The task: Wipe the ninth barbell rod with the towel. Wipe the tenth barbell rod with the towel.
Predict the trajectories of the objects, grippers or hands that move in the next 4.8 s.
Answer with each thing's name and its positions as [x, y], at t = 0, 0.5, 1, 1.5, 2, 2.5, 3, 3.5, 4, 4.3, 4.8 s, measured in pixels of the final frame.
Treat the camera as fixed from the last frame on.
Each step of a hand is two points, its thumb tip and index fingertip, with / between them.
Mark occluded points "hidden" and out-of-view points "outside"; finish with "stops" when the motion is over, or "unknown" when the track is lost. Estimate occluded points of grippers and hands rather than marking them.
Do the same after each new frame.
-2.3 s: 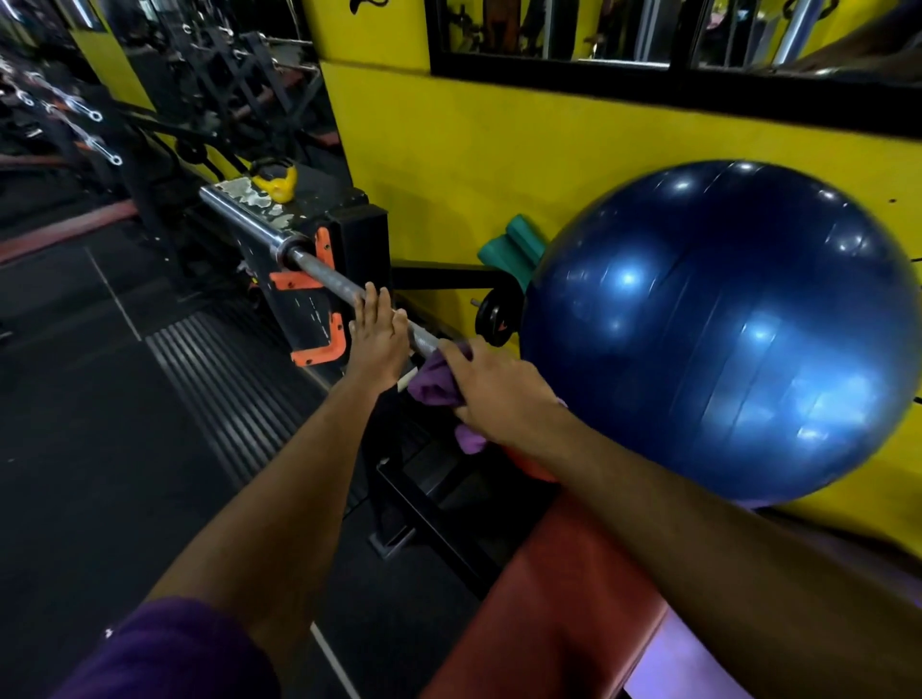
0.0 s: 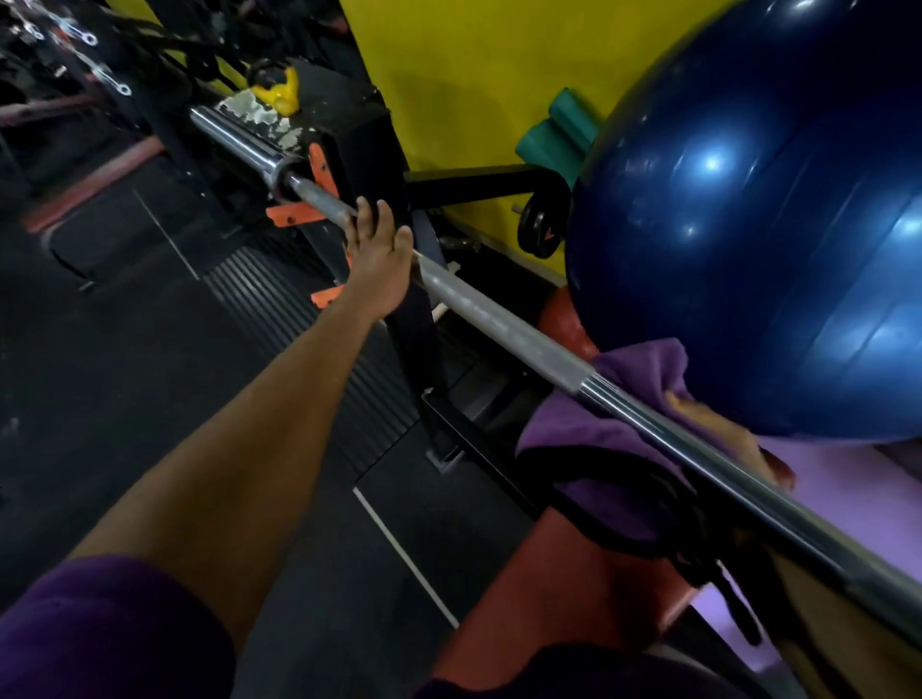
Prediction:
purple towel with black trim: hidden hidden hidden [447, 252] [396, 283] [384, 281] [362, 259] [398, 289] [345, 249] [395, 479] outside
left hand: [398, 234]/[379, 222] [398, 234]/[381, 208] [402, 231]/[384, 209] [351, 231]/[337, 208] [336, 199]/[328, 175] [334, 197]/[333, 177] [332, 197]/[317, 171] [335, 197]/[319, 174] [324, 340]/[315, 315] [386, 576]/[355, 529] outside

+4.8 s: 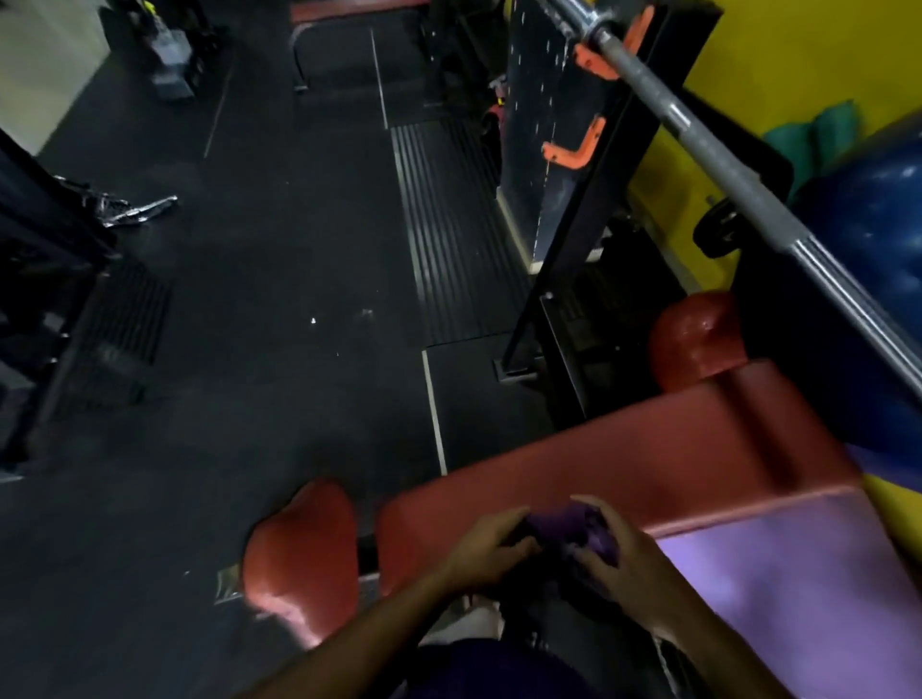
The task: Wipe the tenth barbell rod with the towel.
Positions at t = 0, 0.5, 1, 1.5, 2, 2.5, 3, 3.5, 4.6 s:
purple towel with black trim: [565, 539] [403, 645] outside [9, 506] [21, 385] [138, 320] [362, 244] [534, 196] [646, 85]
left hand: [533, 547]/[533, 537] [381, 636]/[383, 617] [60, 678]/[99, 656] outside/[19, 482] [42, 334]/[64, 328] [162, 288]/[205, 283] [356, 180]/[376, 177] [543, 85]/[574, 72] [638, 42]/[675, 8]
right hand: [575, 563]/[564, 506] [432, 631]/[424, 607] [55, 670]/[81, 645] [15, 456]/[27, 460] outside/[50, 360] [141, 303]/[161, 302] [371, 222]/[394, 235] [550, 190]/[559, 188] [674, 87]/[668, 91]

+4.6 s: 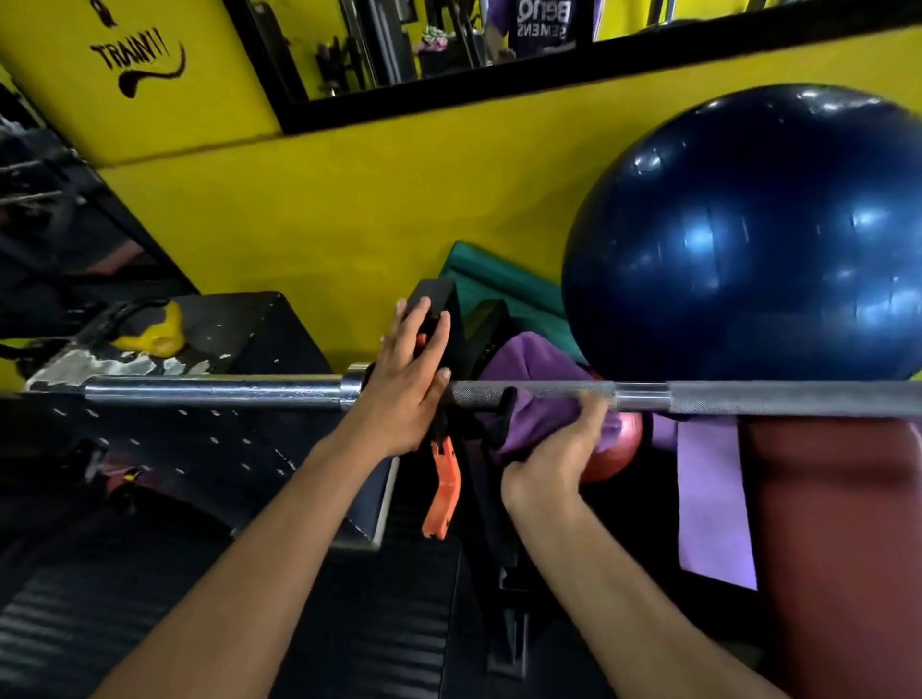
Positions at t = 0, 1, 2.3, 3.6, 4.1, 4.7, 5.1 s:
purple towel with black trim: [540, 396] [622, 429] [383, 425] [421, 423] [437, 407] [517, 490] [503, 445]
left hand: [444, 366]/[441, 314] [447, 368]/[442, 315] [332, 351]/[345, 346] [328, 359]/[342, 349] [323, 375]/[295, 344] [327, 376]/[300, 346] [327, 377]/[303, 348]
right hand: [599, 379]/[571, 380] [707, 411]/[660, 385] [404, 413]/[363, 371] [409, 386]/[381, 383] [460, 386]/[406, 367] [533, 476]/[474, 447] [526, 417]/[528, 411]

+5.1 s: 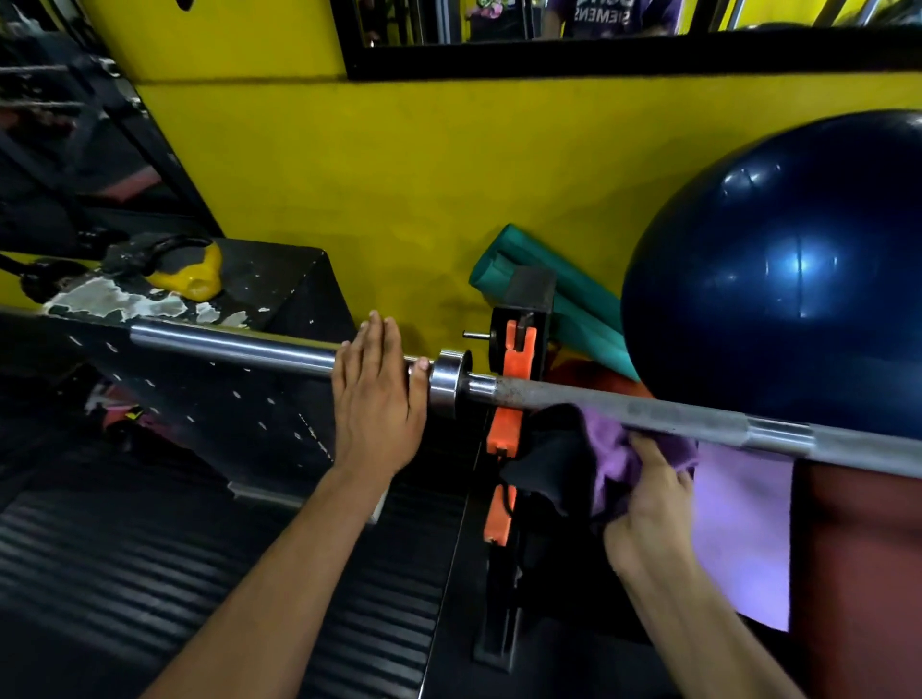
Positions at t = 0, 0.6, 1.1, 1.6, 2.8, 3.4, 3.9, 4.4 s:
purple towel with black trim: [594, 461] [461, 464] [410, 391] [422, 370] [397, 447] [344, 349] [336, 359] [307, 358]
left hand: [416, 359]/[384, 322] [345, 347]/[368, 313] [338, 342]/[348, 342] [339, 344]/[350, 338] [313, 388]/[351, 348] [251, 373]/[296, 311] [239, 367]/[261, 313] [245, 376]/[260, 322]
right hand: [626, 436]/[627, 429] [482, 425]/[467, 389] [389, 341]/[417, 344] [401, 331]/[433, 335] [443, 410]/[443, 411] [336, 319]/[360, 320] [309, 346]/[341, 336] [295, 343]/[324, 333]

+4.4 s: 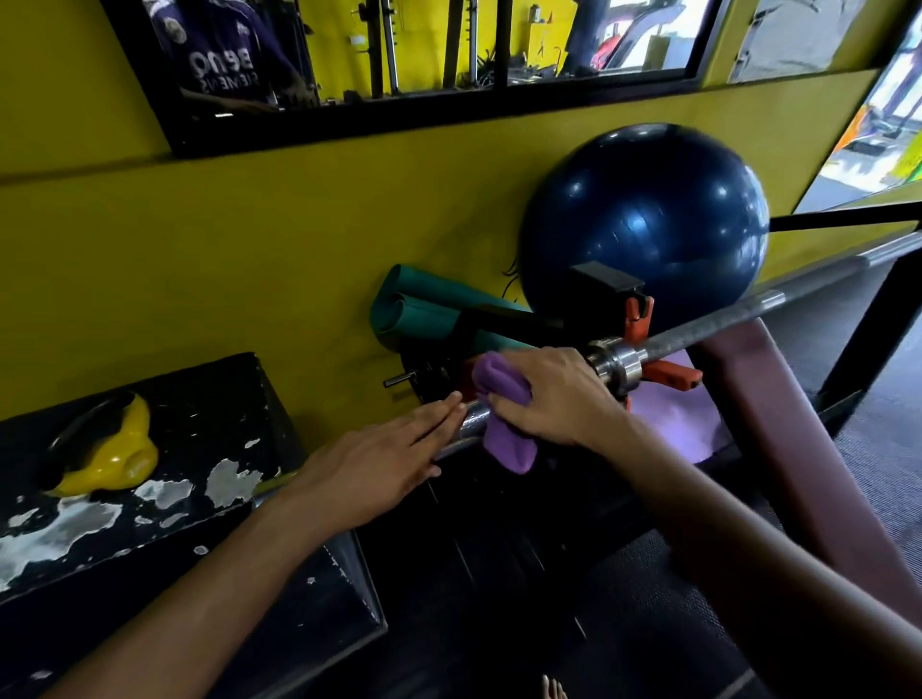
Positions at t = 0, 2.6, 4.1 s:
purple towel with black trim: [507, 409] [564, 468] [366, 427]
left hand: [441, 470]/[463, 397] [438, 392]/[470, 359] [570, 381]/[613, 368]
right hand: [495, 400]/[499, 381] [574, 475]/[564, 470] [320, 435]/[359, 424]

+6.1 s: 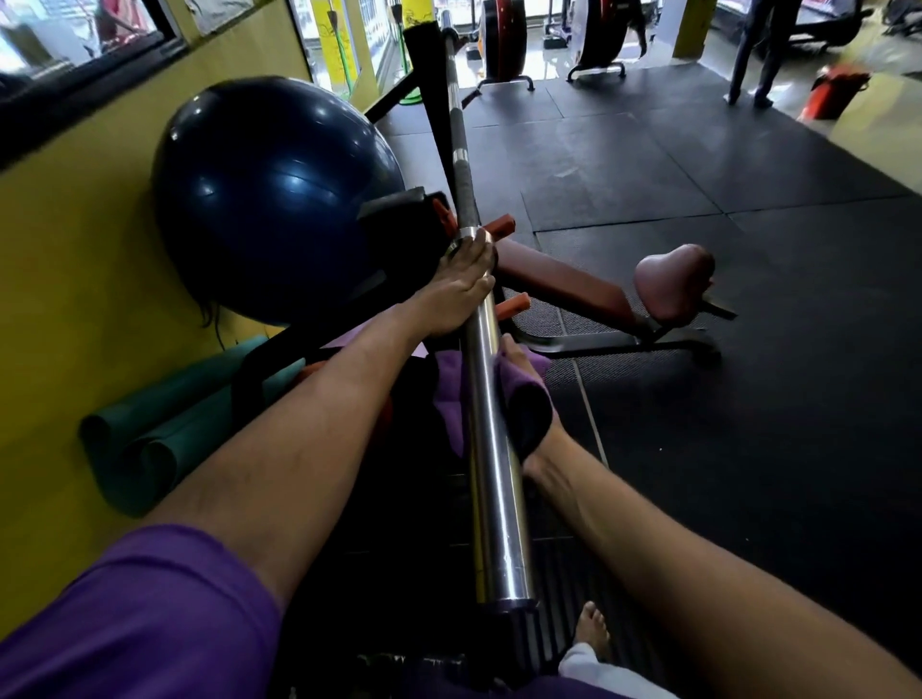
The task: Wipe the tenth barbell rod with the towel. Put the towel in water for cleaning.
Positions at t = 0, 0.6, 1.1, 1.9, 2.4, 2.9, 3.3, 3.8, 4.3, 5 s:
purple towel with black trim: [493, 401] [488, 512] [487, 547] [508, 480] [502, 441] [517, 595] [609, 600] outside outside hidden
left hand: [489, 277]/[488, 243] [498, 319]/[490, 291] [499, 317]/[490, 288] [502, 318]/[499, 292] [496, 317]/[488, 291] [495, 316]/[488, 286] [448, 378]/[463, 380] [920, 555]/[915, 557] outside unknown
right hand: [496, 351]/[472, 376] [484, 632]/[454, 559] [490, 646]/[469, 597] [517, 418]/[497, 442] [510, 368]/[488, 382] [507, 463]/[475, 492] [586, 503]/[576, 520] outside outside unknown

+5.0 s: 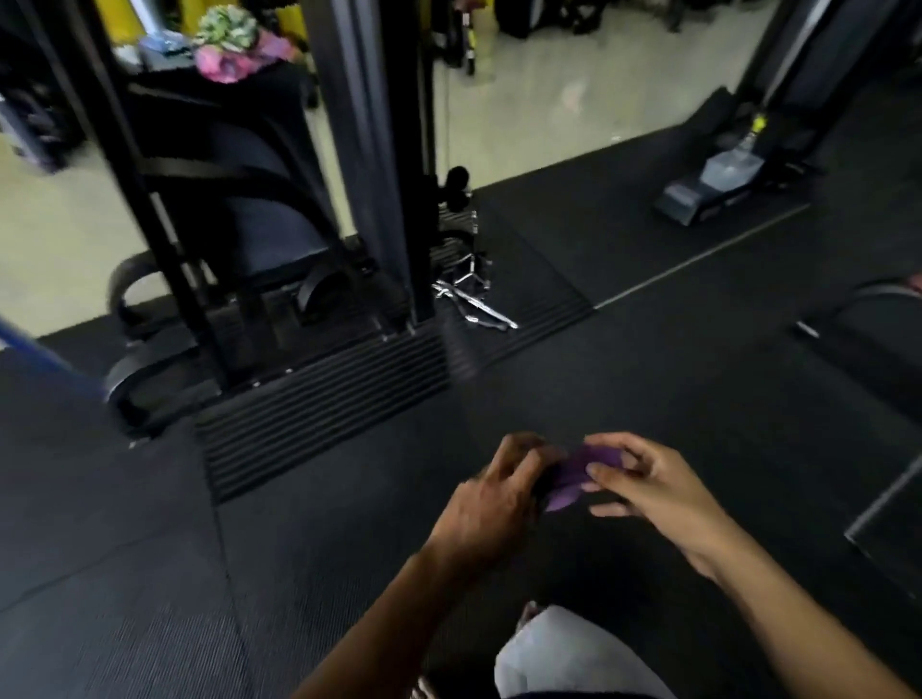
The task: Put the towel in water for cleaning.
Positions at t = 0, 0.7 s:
purple towel with black trim: [573, 476] [671, 272]
left hand: [555, 497]/[570, 459] [659, 256]/[653, 259]
right hand: [597, 464]/[590, 443] [704, 254]/[711, 277]

